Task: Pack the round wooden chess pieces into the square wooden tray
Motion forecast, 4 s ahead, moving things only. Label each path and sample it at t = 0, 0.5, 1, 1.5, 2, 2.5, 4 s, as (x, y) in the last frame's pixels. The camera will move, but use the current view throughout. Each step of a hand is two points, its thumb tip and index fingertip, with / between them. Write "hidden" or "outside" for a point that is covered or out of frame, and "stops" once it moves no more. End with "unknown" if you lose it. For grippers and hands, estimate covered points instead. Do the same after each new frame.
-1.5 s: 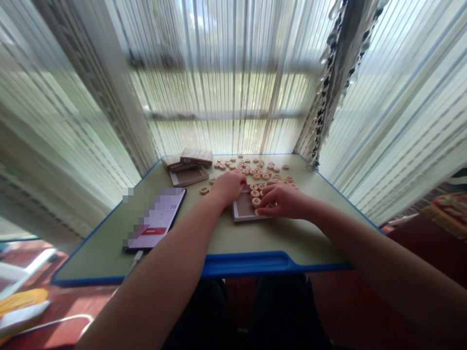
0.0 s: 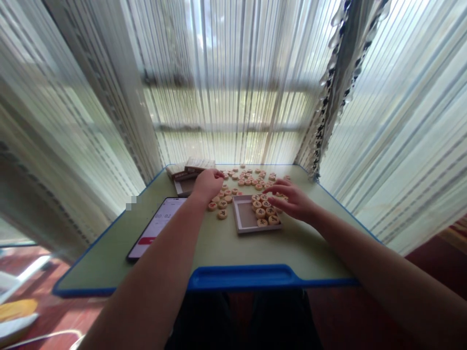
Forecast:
square wooden tray: (256, 214) (256, 214) (256, 216) (257, 209) (258, 202) stops
left hand: (222, 180)/(224, 178) (231, 192)/(236, 194) (236, 192)/(240, 192) (241, 183)/(244, 169) (253, 204)/(256, 196) (255, 213)/(256, 212) (257, 212)/(261, 209)
right hand: (267, 203)/(263, 195) (271, 236)/(262, 185) (270, 235)/(260, 187) (267, 228)/(259, 185) (265, 224)/(261, 184) stops

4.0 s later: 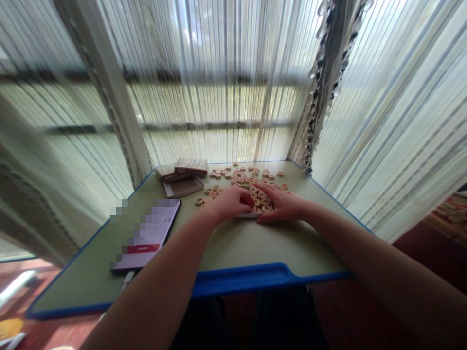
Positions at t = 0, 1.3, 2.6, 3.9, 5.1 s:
left hand: (251, 210)/(255, 207) (253, 204)/(256, 205) (255, 210)/(258, 210) (248, 204)/(252, 205) (244, 204)/(250, 203)

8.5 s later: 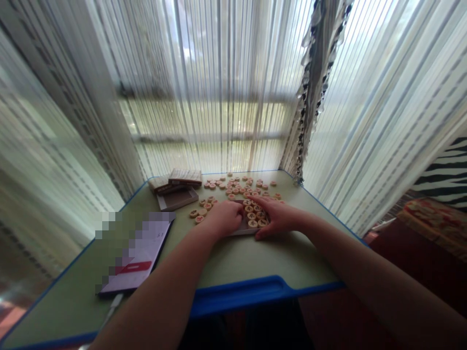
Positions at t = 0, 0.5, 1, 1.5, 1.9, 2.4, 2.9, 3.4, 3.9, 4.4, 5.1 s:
right hand: (260, 238)/(248, 195) (259, 234)/(248, 195) (261, 213)/(258, 212) (265, 207)/(259, 208) (262, 212)/(258, 213) (263, 210)/(257, 211) (261, 214)/(258, 213) (261, 207)/(257, 206) (259, 207)/(258, 207) (264, 197)/(260, 197) (262, 201)/(258, 202)

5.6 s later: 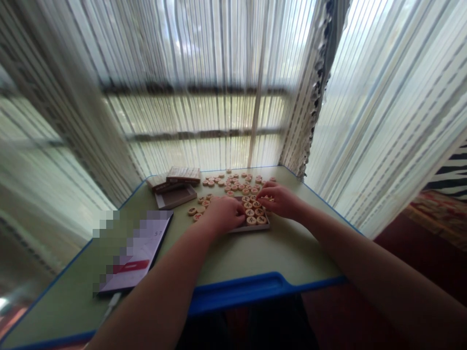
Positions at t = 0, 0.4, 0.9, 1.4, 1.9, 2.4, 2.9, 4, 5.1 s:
left hand: (245, 216)/(246, 217) (246, 216)/(247, 218) (247, 215)/(247, 214) (247, 215)/(248, 214) (247, 215)/(248, 215) (244, 216)/(247, 216) (246, 224)/(244, 222) (249, 224)/(248, 219) (234, 193)/(226, 188)
right hand: (260, 200)/(256, 201) (260, 200)/(256, 202) (260, 201)/(256, 202) (260, 201)/(257, 202) (260, 201)/(257, 202) (260, 201)/(257, 203) (261, 202)/(257, 202) (261, 203)/(257, 203) (261, 194)/(262, 184)

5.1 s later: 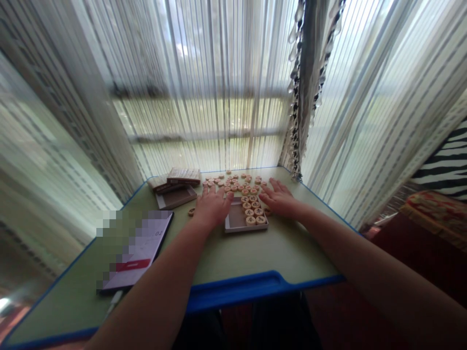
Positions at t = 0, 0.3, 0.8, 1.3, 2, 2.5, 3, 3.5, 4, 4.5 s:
left hand: (233, 194)/(225, 189) (237, 197)/(229, 193) (239, 199)/(230, 194) (238, 199)/(231, 194) (236, 202)/(233, 196) (238, 205)/(232, 196) (239, 205)/(233, 200) (239, 203)/(228, 200) stops
right hand: (259, 195)/(260, 185) (258, 196)/(255, 189) (257, 198)/(254, 191) (259, 196)/(258, 197) (262, 200)/(256, 196) (263, 200)/(260, 199) (263, 200)/(260, 197) (262, 201)/(262, 199) (260, 202)/(259, 191) (262, 200)/(259, 194)

